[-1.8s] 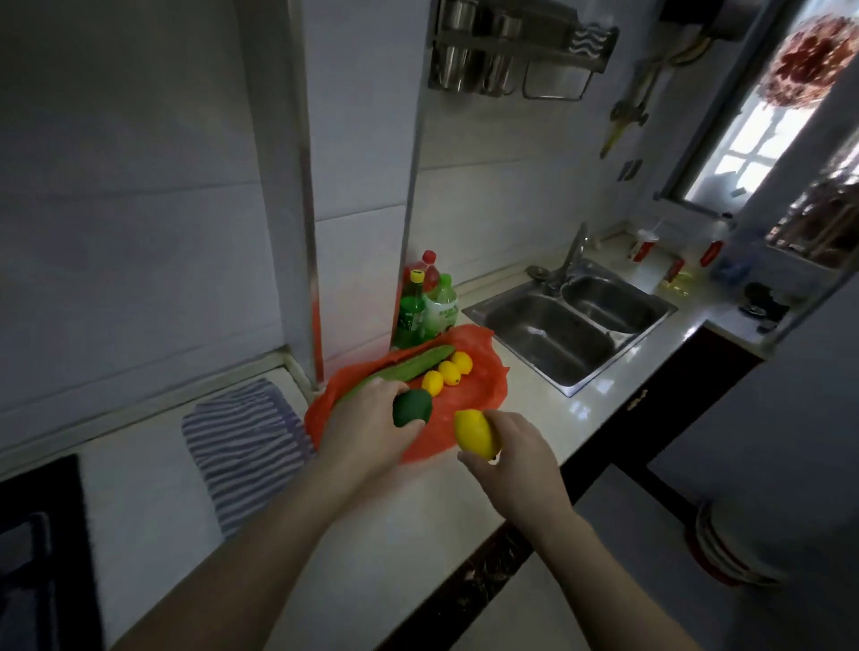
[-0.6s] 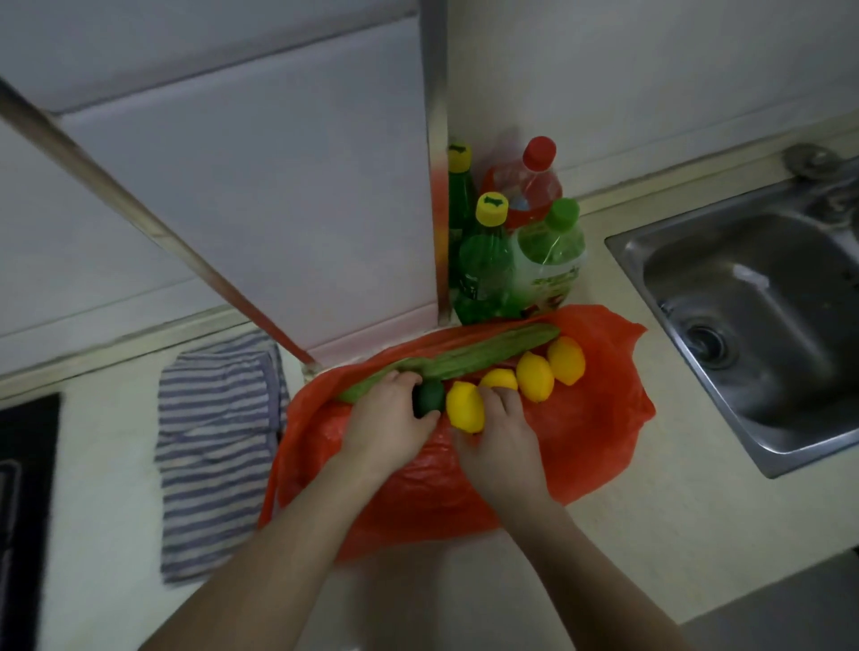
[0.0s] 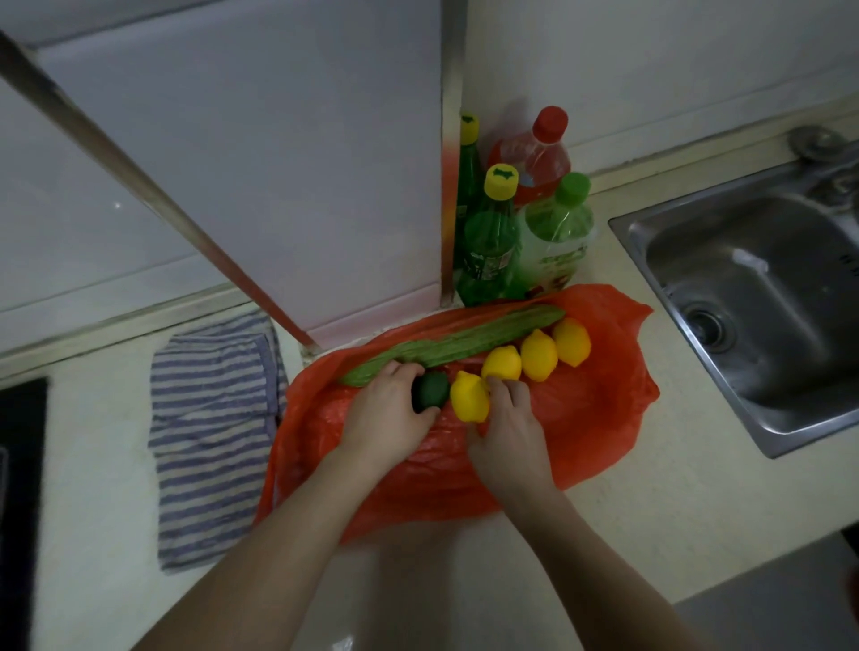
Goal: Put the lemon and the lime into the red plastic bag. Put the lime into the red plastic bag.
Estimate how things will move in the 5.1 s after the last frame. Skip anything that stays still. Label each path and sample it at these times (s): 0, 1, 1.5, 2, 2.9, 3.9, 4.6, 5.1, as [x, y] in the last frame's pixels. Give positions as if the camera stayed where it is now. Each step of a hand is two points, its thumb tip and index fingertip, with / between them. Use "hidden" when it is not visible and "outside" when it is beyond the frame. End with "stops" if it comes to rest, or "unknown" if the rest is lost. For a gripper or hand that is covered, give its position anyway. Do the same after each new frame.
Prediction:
dark green lime: [431, 391] [422, 405] [422, 405] [431, 392] [424, 394] stops
left hand: [439, 403]/[423, 365] [371, 501]/[364, 431] [413, 446]/[403, 390] [428, 410]/[426, 368] [410, 424]/[401, 373] outside unknown
right hand: [476, 425]/[487, 377] [472, 517]/[486, 478] [490, 461]/[492, 423] [469, 425]/[473, 383] [462, 433]/[479, 401] outside unknown

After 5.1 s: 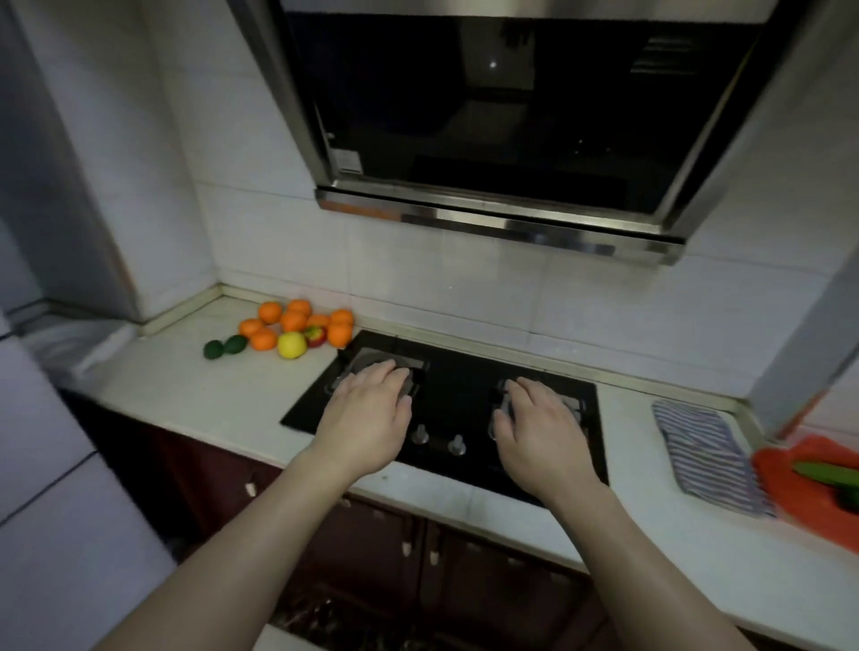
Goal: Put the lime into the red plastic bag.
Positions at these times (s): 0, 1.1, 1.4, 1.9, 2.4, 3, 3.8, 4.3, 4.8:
dark green lime: [213, 349] [213, 349] [213, 349] [213, 349] [213, 349] [213, 349] [194, 326] [166, 325] [211, 323]
dark green lime: [235, 344] [235, 344] [235, 344] [235, 344] [235, 344] [229, 346] [221, 322] [207, 325] [259, 330]
left hand: [408, 395]/[405, 366] [191, 301]/[192, 295] [159, 303]/[162, 295] [160, 309]/[165, 298] [205, 331]/[203, 319] [213, 341]/[213, 336] [192, 327]/[190, 310] [158, 330]/[162, 307] [202, 336]/[209, 302]
right hand: [498, 406]/[508, 377] [261, 300]/[272, 297] [221, 299]/[235, 301] [208, 309]/[222, 301] [224, 329]/[232, 320] [225, 340]/[225, 336] [213, 325]/[218, 308] [188, 332]/[203, 306] [234, 341]/[255, 308]

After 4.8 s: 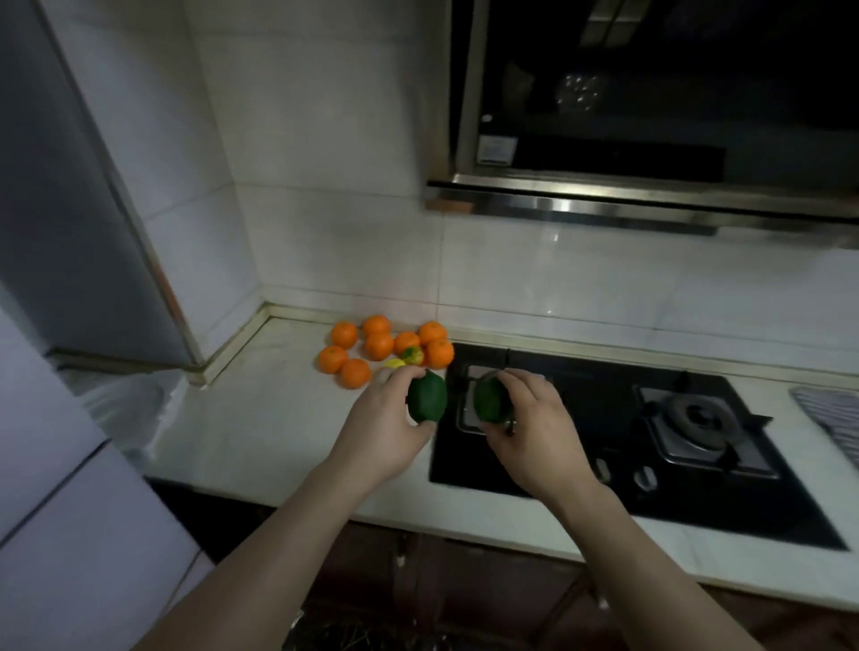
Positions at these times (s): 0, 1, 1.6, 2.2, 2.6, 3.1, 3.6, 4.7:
dark green lime: [427, 397] outside outside outside outside outside outside outside
dark green lime: [493, 399] outside outside outside outside outside outside outside
left hand: [434, 422]/[427, 370] outside outside outside outside outside outside outside
right hand: [484, 425]/[497, 374] outside outside outside outside outside outside outside

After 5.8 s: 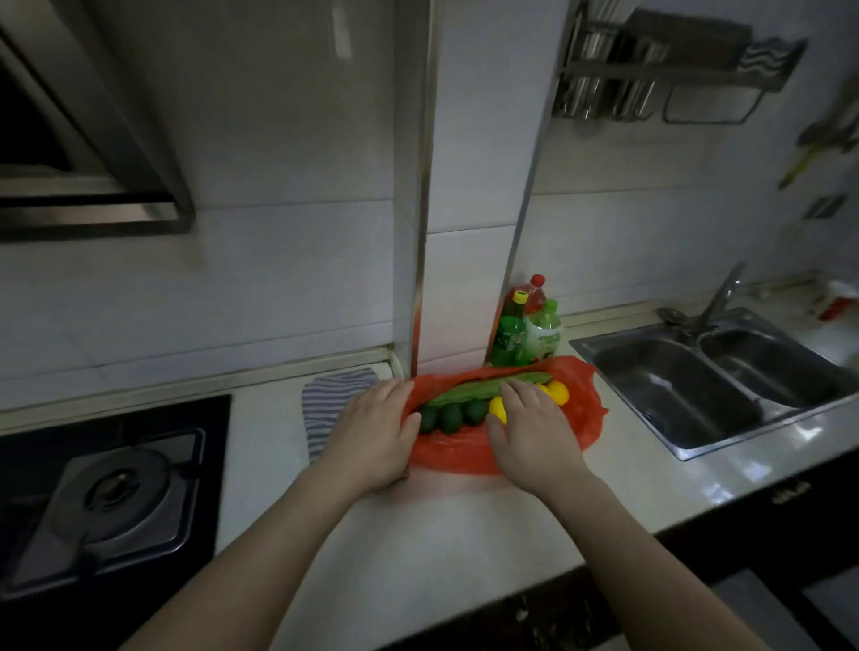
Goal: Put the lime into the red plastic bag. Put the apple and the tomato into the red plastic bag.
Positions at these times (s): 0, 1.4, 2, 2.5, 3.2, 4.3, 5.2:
right hand: [491, 413]/[504, 384] outside outside outside outside outside outside

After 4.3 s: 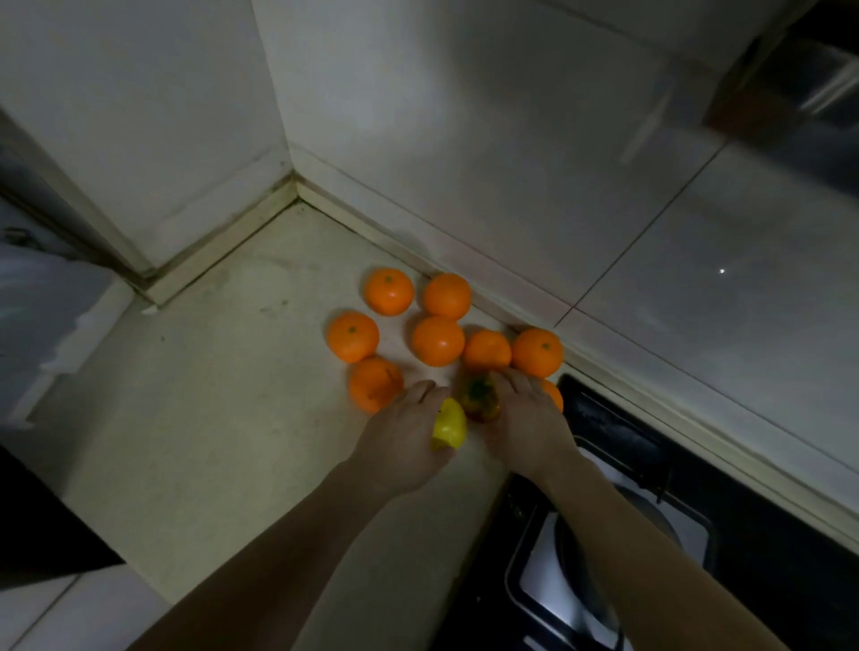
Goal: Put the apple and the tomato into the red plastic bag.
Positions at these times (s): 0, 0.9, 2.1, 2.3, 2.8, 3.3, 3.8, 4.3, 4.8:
yellow apple: [446, 423] [410, 417] outside hidden hidden hidden hidden hidden hidden
left hand: [453, 449]/[450, 391] [418, 456]/[412, 389] unknown

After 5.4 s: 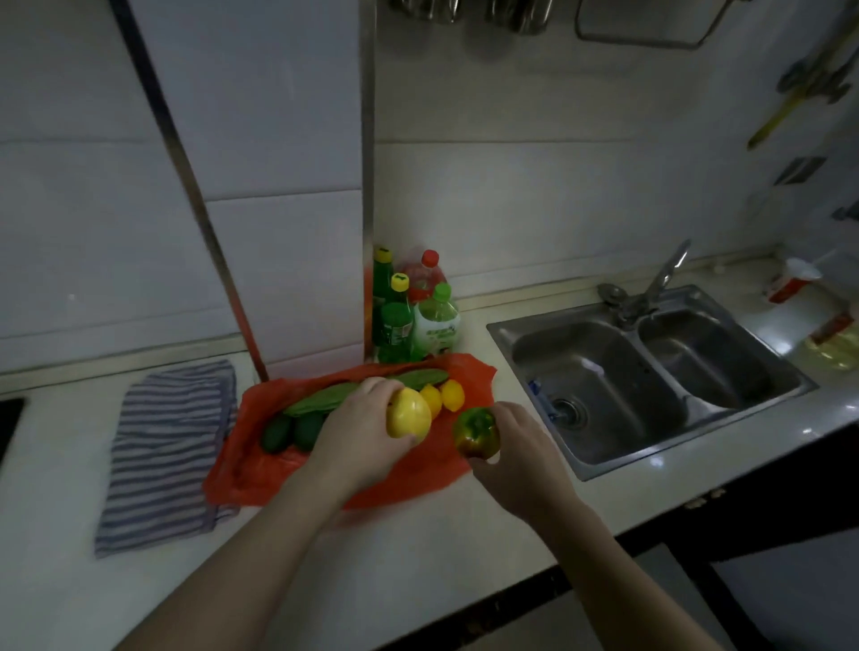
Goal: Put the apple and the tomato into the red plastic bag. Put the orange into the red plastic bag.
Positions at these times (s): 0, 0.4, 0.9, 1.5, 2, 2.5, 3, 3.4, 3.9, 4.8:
yellow apple: [408, 416] [414, 419] [427, 436] [444, 430] stops
red and green tomato: [476, 434] [463, 407] [464, 422] [475, 420] [475, 419] [476, 418] [476, 418] [476, 418] hidden hidden
left hand: [420, 432]/[404, 383] [435, 422]/[411, 389] [445, 437]/[422, 407] [451, 435]/[440, 401] [450, 439]/[439, 404] [446, 433]/[437, 397] [451, 431]/[436, 391] [448, 508]/[429, 463] outside/[224, 563] unknown
right hand: [466, 453]/[478, 414] [473, 422]/[465, 387] [475, 433]/[460, 402] [488, 425]/[469, 397] [487, 424]/[469, 396] [488, 426]/[479, 400] [498, 424]/[496, 387] [547, 502]/[539, 453] [449, 631]/[454, 511] unknown

